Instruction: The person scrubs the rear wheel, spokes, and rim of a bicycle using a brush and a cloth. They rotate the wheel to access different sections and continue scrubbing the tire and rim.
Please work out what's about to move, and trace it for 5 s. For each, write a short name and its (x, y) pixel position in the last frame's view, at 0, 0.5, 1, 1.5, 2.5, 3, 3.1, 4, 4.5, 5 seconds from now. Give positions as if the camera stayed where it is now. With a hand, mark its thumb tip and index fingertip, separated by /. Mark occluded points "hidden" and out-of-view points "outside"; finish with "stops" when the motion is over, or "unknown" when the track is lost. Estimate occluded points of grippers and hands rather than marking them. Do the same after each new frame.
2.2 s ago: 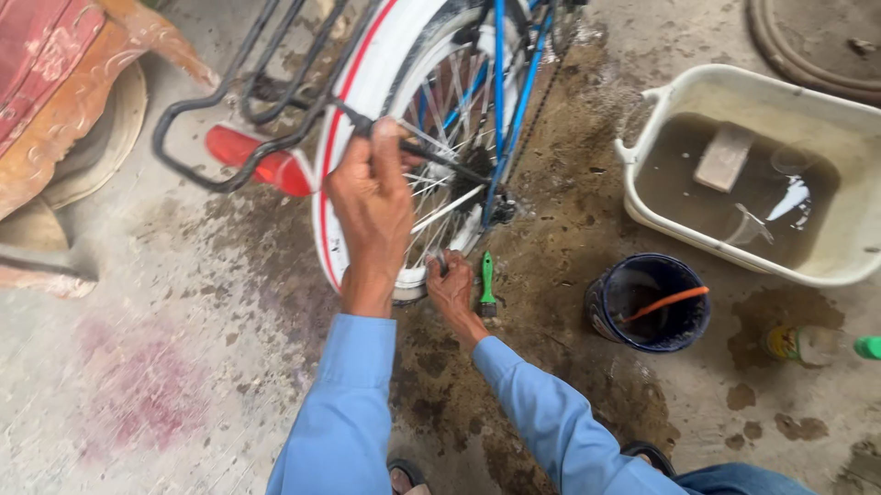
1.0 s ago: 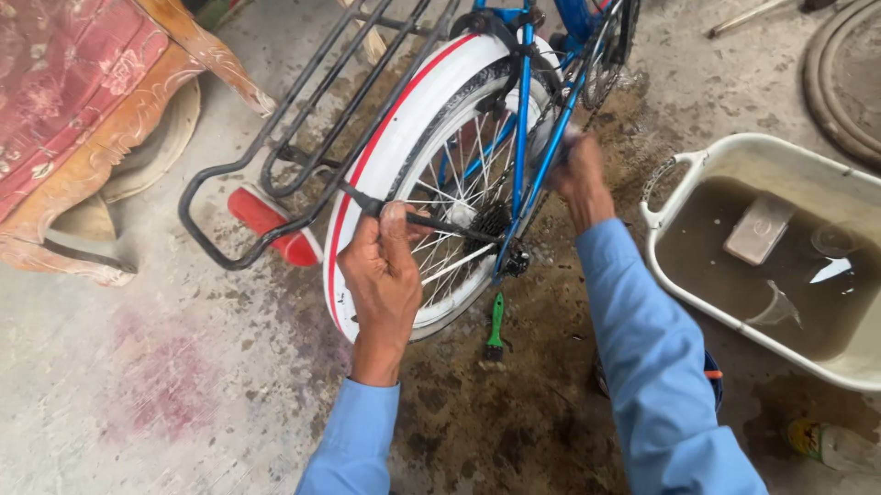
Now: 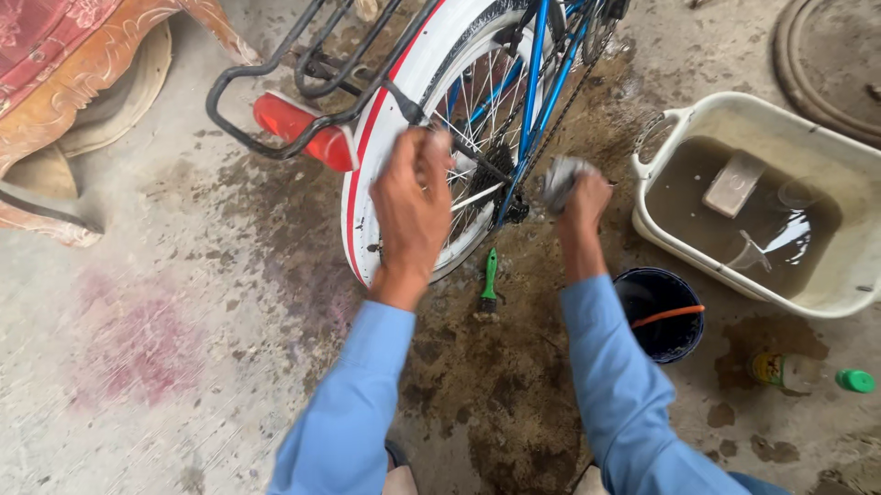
grey scrubbing cloth: (562, 183) (442, 273) (452, 259) (434, 271) (435, 276) (422, 276) (429, 273) (429, 278) (435, 279) (478, 256)
bicycle rear wheel: (475, 138) (475, 138) (473, 148) (470, 153) (462, 162) (458, 161) (458, 157) (457, 162) (458, 167) (453, 174)
left hand: (442, 146)/(442, 146) (432, 264)/(427, 260) (443, 289)/(445, 281) (422, 282)/(412, 279) (401, 286)/(401, 273) (400, 286)/(400, 274) (400, 285)/(400, 274) (404, 283)/(405, 279) (404, 290)/(408, 283) (411, 298)/(402, 289)
right hand: (578, 171)/(572, 171) (449, 276)/(449, 288) (449, 262)/(453, 255) (434, 275)/(434, 269) (431, 278)/(432, 267) (429, 285)/(425, 273) (430, 286)/(425, 272) (432, 287)/(428, 272) (428, 290)/(427, 278) (477, 257)/(484, 251)

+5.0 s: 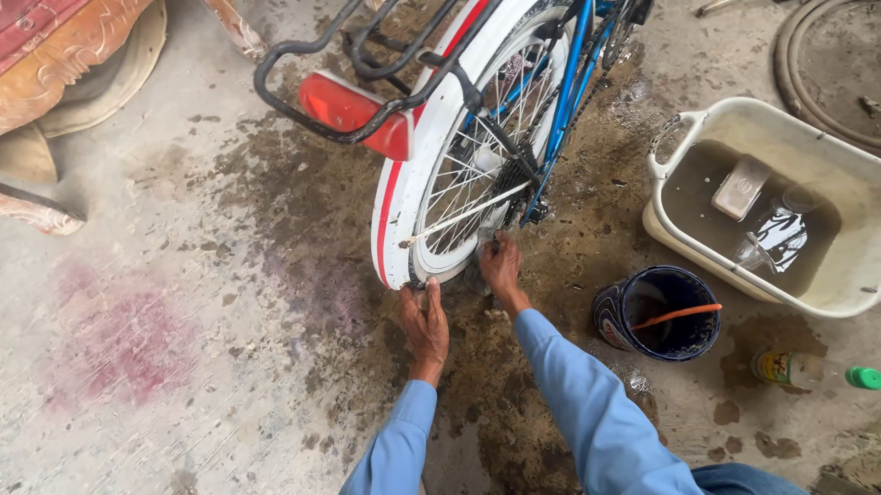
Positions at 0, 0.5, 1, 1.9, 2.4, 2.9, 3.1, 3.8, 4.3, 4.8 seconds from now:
grey scrubbing cloth: (489, 242) (462, 296) (418, 261) outside outside outside outside outside (296, 52) (341, 133)
dark blue bucket with orange-handled brush: (659, 313) (659, 313) (659, 313) (659, 313) (659, 313) (659, 313) (659, 313) (659, 313) (659, 313) (676, 322)
bicycle rear wheel: (496, 148) (510, 81) stops
left hand: (432, 280)/(420, 271) (452, 298)/(454, 295) (405, 238)/(401, 262) outside outside outside outside outside (292, 42)/(291, 52) (342, 119)/(356, 132)
right hand: (488, 243)/(495, 237) (463, 286)/(458, 291) (425, 249)/(412, 259) outside outside outside outside outside (442, 273)/(441, 291) (522, 316)/(526, 324)

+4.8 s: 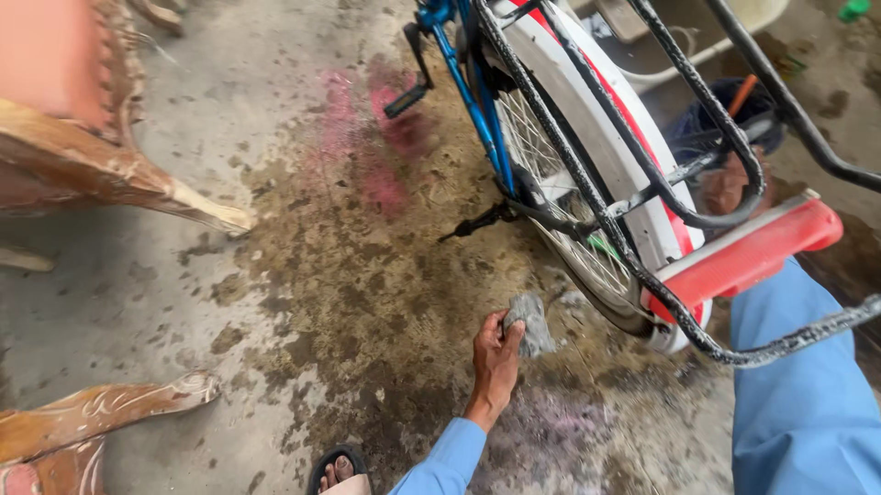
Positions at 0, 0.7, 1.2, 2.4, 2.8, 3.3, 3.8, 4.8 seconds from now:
grey scrubbing cloth: (529, 325) (522, 290) (577, 250) (513, 179) (558, 231) (506, 175) (550, 212) (585, 242)
dark blue bucket with orange-handled brush: (725, 127) (636, 329) (590, 321) stops
bicycle rear wheel: (571, 193) (571, 193) (571, 193) (538, 135) (528, 141) (531, 132) (527, 129) (534, 127)
left hand: (524, 319)/(519, 312) (518, 289)/(513, 274) (579, 248)/(584, 234) (497, 176)/(501, 182) (557, 232)/(551, 247) (497, 165)/(504, 174) (545, 207)/(543, 217) (585, 255)/(588, 244)
right hand: (679, 231)/(684, 231) (613, 349)/(631, 341) (599, 289)/(644, 244) (613, 290)/(639, 260) (613, 288)/(633, 263) (613, 283)/(633, 257) (613, 278)/(635, 253) (586, 278)/(654, 243)

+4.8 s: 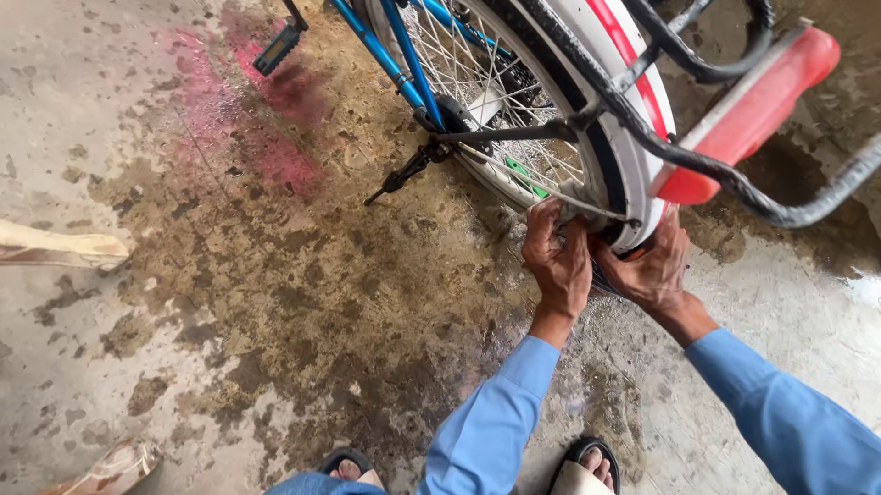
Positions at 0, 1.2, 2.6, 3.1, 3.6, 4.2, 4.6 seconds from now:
grey scrubbing cloth: (571, 210) (529, 203) (517, 224) (421, 149) (423, 133) (515, 221) (548, 237)
bicycle rear wheel: (502, 103) (496, 108) (507, 105) (476, 164) (497, 158) (497, 113) (507, 106)
left hand: (574, 223)/(574, 211) (534, 203)/(536, 198) (505, 220)/(503, 207) (387, 111)/(413, 108) (395, 98)/(412, 97) (509, 222)/(502, 215) (555, 232)/(557, 229)
right hand: (592, 241)/(646, 188) (567, 246)/(576, 222) (583, 230)/(584, 222) (601, 289)/(602, 269) (599, 285)/(599, 263) (558, 257)/(565, 235) (575, 245)/(576, 229)

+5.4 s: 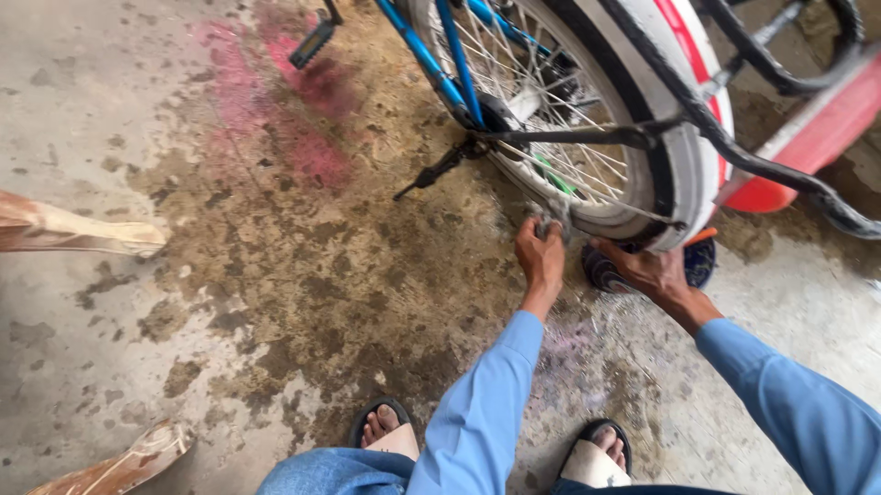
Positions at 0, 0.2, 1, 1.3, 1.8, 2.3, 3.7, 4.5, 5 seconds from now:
grey scrubbing cloth: (552, 219) (551, 213) (581, 228) (539, 194) (538, 205) (584, 228) (543, 187) (562, 212) (558, 201)
bicycle rear wheel: (540, 107) (527, 104) (543, 104) (529, 94) (536, 100) (540, 107) (528, 96) (526, 102) (474, 74)
left hand: (556, 221)/(548, 216) (560, 211)/(556, 204) (583, 224)/(580, 222) (540, 198)/(538, 196) (545, 202)/(538, 198) (587, 229)/(582, 217) (550, 193)/(549, 186) (565, 204)/(561, 205) (571, 193)/(567, 201)
right hand: (594, 244)/(604, 222) (579, 246)/(586, 224) (606, 248)/(598, 230) (592, 241)/(592, 217) (582, 231)/(599, 225) (581, 235)/(590, 220) (564, 230)/(590, 210) (588, 236)/(594, 228) (582, 225)/(593, 207)

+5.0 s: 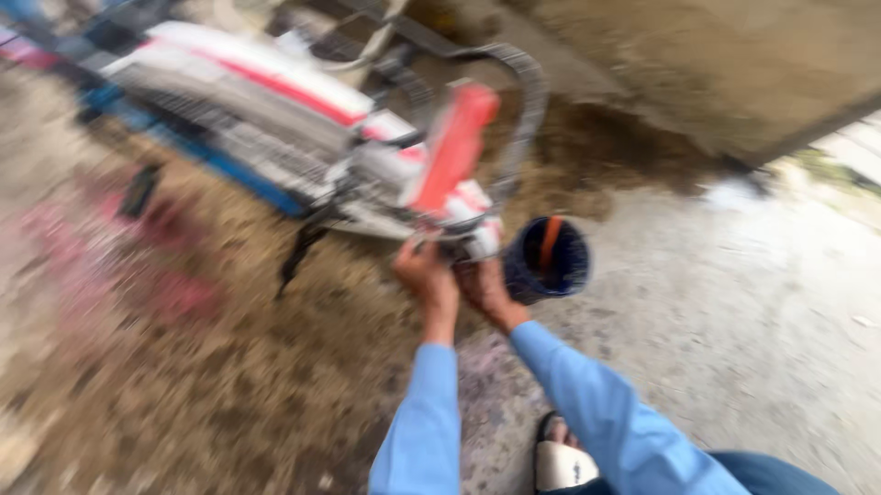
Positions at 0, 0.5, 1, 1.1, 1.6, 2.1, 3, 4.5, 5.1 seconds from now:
grey scrubbing cloth: (424, 243) (434, 246) (409, 231) (436, 236) (389, 223) (430, 239) (399, 237) (453, 246) (446, 235)
bicycle rear wheel: (310, 165) (341, 177) (375, 165) (383, 163) (382, 161) (398, 163) (371, 171) (383, 168) (382, 160)
left hand: (431, 233)/(434, 240) (439, 238)/(435, 243) (416, 225)/(421, 223) (437, 230)/(443, 233) (385, 218)/(390, 214) (433, 236)/(434, 235) (397, 233)/(399, 226) (454, 239)/(463, 239) (445, 232)/(448, 233)
right hand: (459, 254)/(461, 236) (471, 262)/(466, 264) (466, 255)/(477, 243) (467, 253)/(476, 243) (462, 254)/(472, 243) (461, 259)/(472, 247) (474, 259)/(492, 230) (493, 251)/(494, 240) (490, 242)/(496, 237)

